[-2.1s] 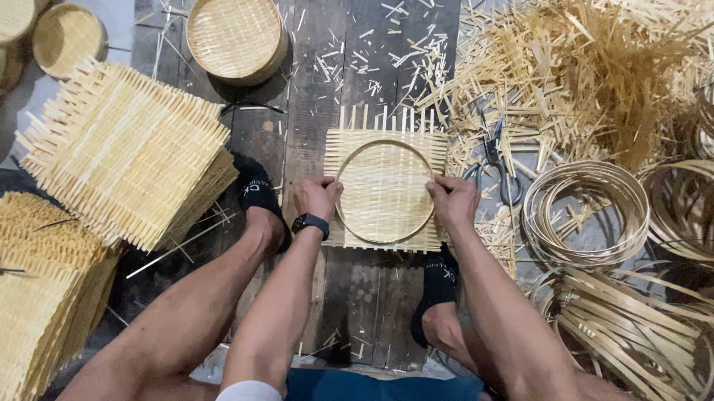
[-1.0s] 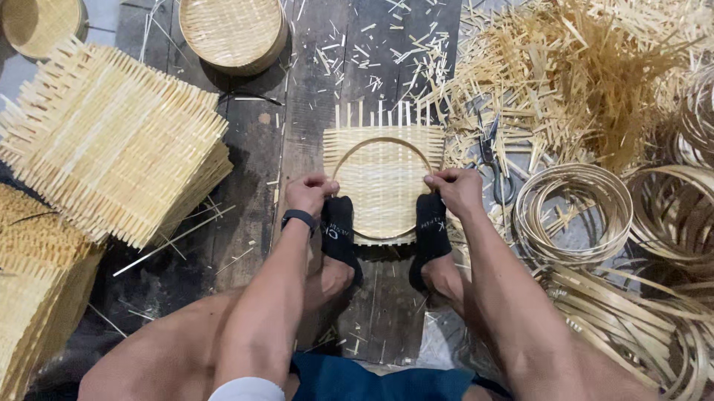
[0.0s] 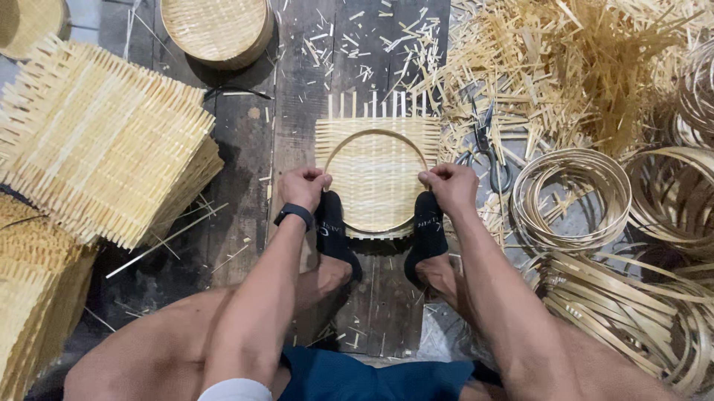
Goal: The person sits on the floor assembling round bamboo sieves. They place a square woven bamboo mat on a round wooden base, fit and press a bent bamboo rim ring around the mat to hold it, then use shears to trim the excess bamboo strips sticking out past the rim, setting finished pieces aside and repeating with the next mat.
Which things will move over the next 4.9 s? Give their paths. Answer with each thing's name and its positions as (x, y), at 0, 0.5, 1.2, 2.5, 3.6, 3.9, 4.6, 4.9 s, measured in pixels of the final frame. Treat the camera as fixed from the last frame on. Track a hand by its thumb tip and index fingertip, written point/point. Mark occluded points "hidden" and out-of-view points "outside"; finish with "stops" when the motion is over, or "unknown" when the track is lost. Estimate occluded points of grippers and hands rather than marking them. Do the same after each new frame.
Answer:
square woven bamboo mat: (377, 178) (377, 178) (392, 179) (372, 175) (370, 181) (377, 188) (381, 175) (393, 183)
bamboo rim ring: (376, 182) (378, 191) (388, 188) (372, 175) (370, 181) (377, 188) (381, 175) (393, 183)
round wooden base with handle: hidden hidden hidden (371, 173) (373, 176) (378, 186) (383, 173) (396, 180)
metal shears: (483, 148) (483, 148) (483, 148) (483, 148) (411, 186) (458, 189) (464, 209) (449, 198)
left hand: (328, 179)/(321, 174) (330, 186)/(325, 183) (378, 141)/(377, 138) (347, 216)/(359, 200) (392, 201)/(388, 164) (389, 211)/(399, 182) (404, 184)/(377, 148) (419, 195)/(400, 164)
right hand: (423, 177)/(430, 176) (425, 185)/(433, 185) (352, 240)/(354, 198) (470, 187)/(485, 177) (408, 193)/(414, 208) (448, 203)/(464, 213) (456, 225)/(475, 213) (453, 215)/(471, 212)

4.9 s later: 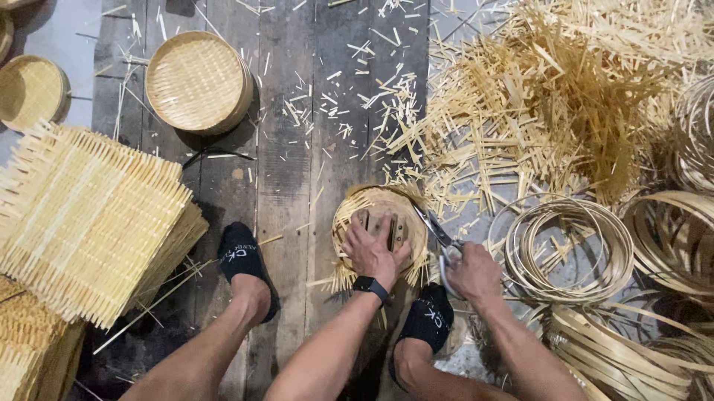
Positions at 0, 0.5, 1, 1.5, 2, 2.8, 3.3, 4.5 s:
round wooden base with handle: (383, 229) (386, 233) (383, 235) (383, 235) (377, 234) (375, 236) (375, 238) (375, 243)
metal shears: (443, 241) (446, 229) (435, 219) (432, 218) (449, 224) (448, 221) (446, 223) (430, 217)
left hand: (407, 244)/(387, 213) (403, 257)/(398, 220) (389, 263)/(398, 226) (409, 253)/(378, 203) (388, 268)/(392, 210) (399, 261)/(390, 216) (384, 274)/(404, 232) (374, 279)/(402, 232)
right hand: (447, 260)/(466, 256) (457, 242)/(472, 231) (449, 237)/(468, 229) (445, 235)/(465, 222) (453, 228)/(466, 224) (453, 230)/(464, 219) (446, 230)/(463, 209) (448, 231)/(460, 210)

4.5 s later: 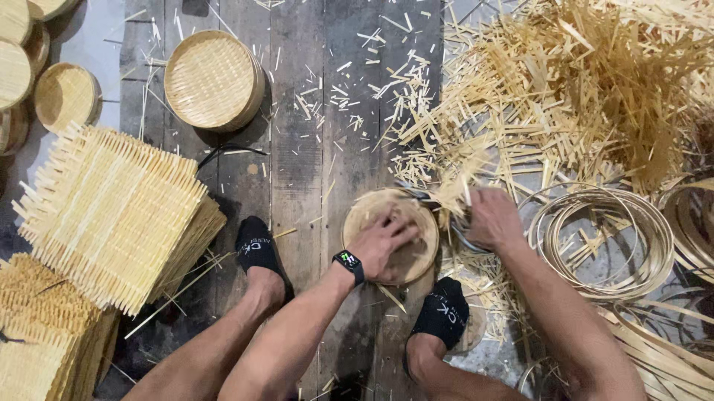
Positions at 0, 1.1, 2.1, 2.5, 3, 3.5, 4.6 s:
square woven bamboo mat: (390, 236) (402, 250) (397, 235) (382, 227) (374, 217) (356, 210) (201, 67)
bamboo rim ring: (390, 236) (402, 250) (397, 235) (382, 227) (374, 217) (356, 210) (201, 67)
round wooden base with handle: (390, 236) (399, 249) (396, 230) (387, 223) (431, 235) (475, 237) (422, 218)
metal shears: (446, 208) (486, 190) stops
left hand: (390, 272)/(418, 225) (414, 201)/(404, 199) (371, 262)/(376, 255) (353, 240)/(350, 245) (336, 195)/(338, 218) (391, 251)/(394, 226) (373, 199)/(377, 194)
right hand: (468, 223)/(481, 201) (432, 232)/(437, 235) (433, 254)/(429, 256) (433, 244)/(449, 228) (461, 244)/(439, 219) (506, 255)/(493, 234) (456, 211)/(441, 203)

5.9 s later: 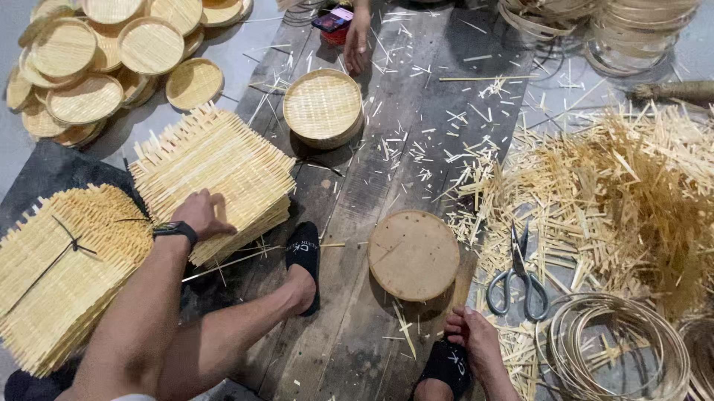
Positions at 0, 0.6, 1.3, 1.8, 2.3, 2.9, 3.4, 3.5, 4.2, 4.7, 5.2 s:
square woven bamboo mat: (212, 178) (184, 122) (412, 254) (413, 267) stops
bamboo rim ring: hidden hidden hidden hidden hidden (573, 372) (451, 306) (446, 304) (414, 262) stops
left hand: (236, 235)/(223, 210) (178, 149)/(178, 135) (370, 256)/(345, 236) (364, 260)/(362, 249) (356, 252)/(329, 223) (465, 230)/(473, 246) (391, 203)/(395, 221) (387, 203)/(392, 222) (372, 244)/(368, 237) (372, 249)/(367, 242) (378, 247)/(374, 241)
right hand: (468, 309)/(454, 310) (472, 307)/(458, 307) (457, 281)/(459, 280) (446, 288)/(448, 284) (642, 387)/(665, 398) (662, 285)/(624, 288) (575, 259)/(533, 262) (564, 262)/(527, 263) (467, 266)/(470, 262) stops

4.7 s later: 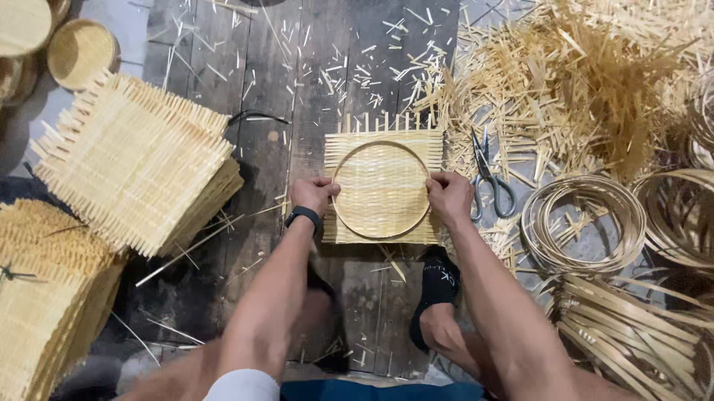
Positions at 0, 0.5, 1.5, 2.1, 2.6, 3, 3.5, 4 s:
round wooden base with handle: hidden hidden hidden hidden (397, 182) (375, 198) (386, 192) (383, 198)
metal shears: (486, 178) (486, 178) (486, 178) (486, 178) (486, 178) (481, 175) (489, 215) (457, 205)
square woven bamboo mat: (383, 186) (383, 186) (383, 186) (386, 191) (401, 158) (382, 194) (391, 183) (386, 192)
bamboo rim ring: (380, 189) (384, 189) (384, 198) (386, 202) (397, 166) (375, 198) (386, 192) (383, 200)
left hand: (338, 186)/(332, 181) (343, 182)/(339, 178) (386, 145)/(386, 147) (373, 148)/(364, 164) (385, 168)/(375, 155) (362, 244)/(359, 213) (397, 220)/(370, 162) (395, 224)/(381, 168)
right hand: (430, 180)/(433, 176) (432, 179)/(435, 175) (404, 154)/(401, 151) (411, 151)/(415, 174) (528, 168)/(541, 166) (468, 208)/(495, 192) (470, 236)/(477, 245) (445, 225)/(456, 234)

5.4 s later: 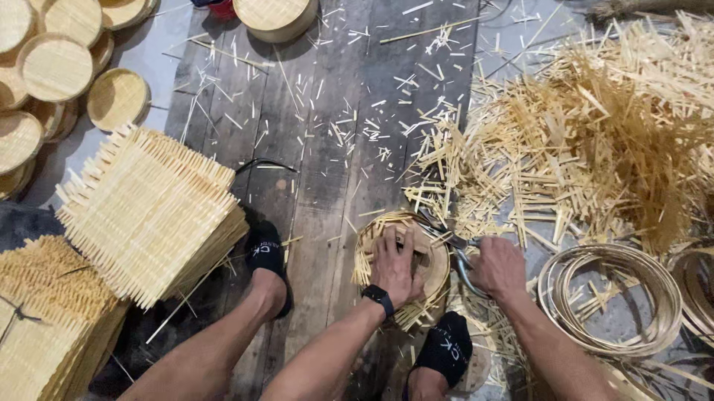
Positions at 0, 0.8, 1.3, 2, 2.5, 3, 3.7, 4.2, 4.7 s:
left hand: (417, 277)/(409, 228) (430, 271)/(412, 229) (418, 291)/(426, 245) (427, 269)/(404, 226) (423, 286)/(413, 233) (418, 272)/(391, 223) (426, 278)/(397, 226) (422, 288)/(418, 237) (400, 308)/(425, 265)
right hand: (469, 262)/(491, 254) (477, 258)/(490, 251) (473, 259)/(490, 247) (469, 260)/(489, 250) (476, 260)/(490, 250) (467, 261)/(489, 249) (471, 251)/(485, 243) (466, 258)/(488, 242) (465, 261)/(481, 243)

